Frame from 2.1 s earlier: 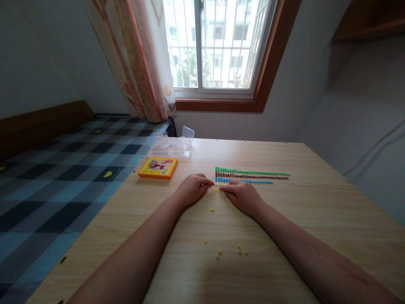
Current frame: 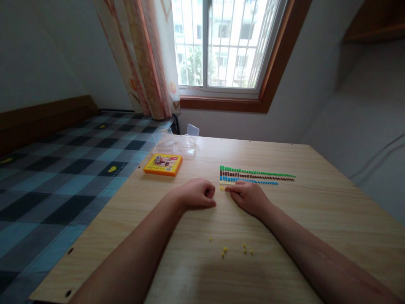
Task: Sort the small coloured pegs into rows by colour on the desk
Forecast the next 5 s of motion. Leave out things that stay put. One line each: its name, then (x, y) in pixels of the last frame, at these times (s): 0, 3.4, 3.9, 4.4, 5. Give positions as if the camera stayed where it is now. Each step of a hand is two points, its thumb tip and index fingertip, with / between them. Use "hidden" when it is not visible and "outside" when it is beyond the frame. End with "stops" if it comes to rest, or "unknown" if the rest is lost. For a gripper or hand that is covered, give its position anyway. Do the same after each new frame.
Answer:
right hand: (231, 191)/(224, 192) (234, 196)/(231, 199) (235, 196)/(232, 199) (234, 194)/(229, 198) (232, 194)/(228, 198)

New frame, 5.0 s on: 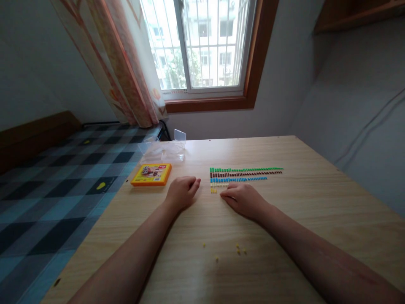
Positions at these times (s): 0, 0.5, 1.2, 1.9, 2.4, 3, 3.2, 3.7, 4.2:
small yellow peg: (204, 246) (204, 246) (204, 246) (218, 209) (225, 191) (223, 192) stops
right hand: (224, 196)/(221, 200) (224, 194)/(218, 196) (223, 196)/(216, 196) (208, 243)/(207, 248) (229, 192)/(226, 194) (229, 194)/(222, 195) (227, 193)/(221, 194) (226, 199)/(220, 202) (225, 256)/(222, 262)

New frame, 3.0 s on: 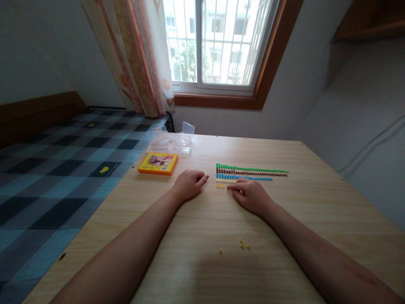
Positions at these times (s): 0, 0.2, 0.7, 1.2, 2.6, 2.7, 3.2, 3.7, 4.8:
small yellow peg: (220, 252) (220, 252) (220, 252) (222, 252) (228, 187) stops
small yellow peg: (240, 241) (240, 241) (240, 241) (240, 241) (240, 241) (240, 241) (240, 241) (240, 239) (234, 198)
right hand: (233, 191)/(226, 190) (231, 189)/(225, 190) (231, 194)/(225, 196) (227, 248)/(224, 254) (231, 186)/(228, 187) (230, 187)/(228, 187) (232, 190)/(229, 193) (243, 239)/(238, 240) (238, 199)/(235, 202)

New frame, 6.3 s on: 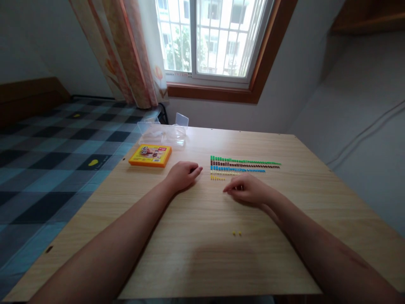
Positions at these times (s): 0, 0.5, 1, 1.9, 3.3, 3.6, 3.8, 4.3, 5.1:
small yellow peg: (234, 234) (233, 235) (221, 194) (224, 192) (227, 180) stops
small yellow peg: (240, 234) (240, 234) (240, 234) (240, 234) (240, 234) (240, 234) (240, 234) (236, 207) (232, 179)
right hand: (230, 193)/(223, 196) (238, 231)/(236, 239) (223, 195)/(221, 196) (227, 192)/(224, 195) (230, 195)/(228, 196) (243, 236)/(240, 234) (243, 234)/(240, 233) (245, 229)/(243, 237) (234, 180)/(232, 182)

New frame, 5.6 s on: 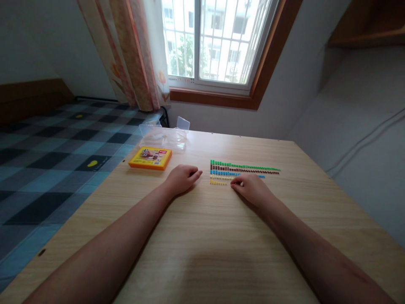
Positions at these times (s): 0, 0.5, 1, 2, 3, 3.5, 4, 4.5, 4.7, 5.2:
left hand: (201, 173)/(191, 181) (201, 173)/(191, 181) (201, 172)/(191, 181) (199, 172)/(192, 181) (158, 174)/(146, 162) (153, 178)/(150, 166) (150, 178)/(148, 165) stops
right hand: (233, 185)/(230, 187) (230, 184)/(227, 185) (230, 184)/(227, 185) (220, 199)/(221, 204) (230, 221)/(230, 229) (275, 221)/(277, 222) (275, 216)/(277, 217) (275, 215)/(278, 217) stops

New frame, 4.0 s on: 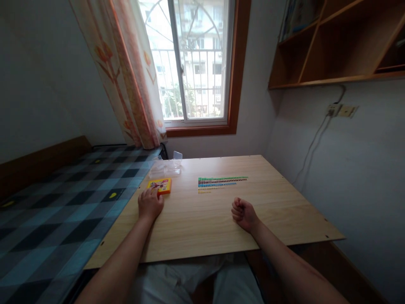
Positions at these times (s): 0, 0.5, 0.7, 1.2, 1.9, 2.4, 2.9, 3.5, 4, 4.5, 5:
yellow box with picture label: (158, 187) (158, 186) (159, 187) (158, 186) (160, 188) (161, 196) (179, 209) (212, 218) (214, 219) (217, 218) (219, 217)
left hand: (160, 196)/(158, 188) (159, 196)/(157, 189) (159, 196)/(157, 189) (159, 196)/(158, 189) (159, 196)/(158, 193) (162, 209)/(161, 204) (175, 230)/(179, 221) (205, 242)/(207, 221) (201, 244)/(209, 218) (205, 240)/(210, 216) (205, 245)/(207, 210)
right hand: (237, 205)/(240, 206) (237, 204)/(240, 206) (237, 204)/(240, 206) (236, 203)/(240, 205) (235, 204)/(238, 206) (236, 206)/(239, 208) (237, 206)/(239, 209) (232, 215)/(233, 214) (231, 225)/(230, 226) (227, 240)/(220, 216) (228, 232)/(222, 216)

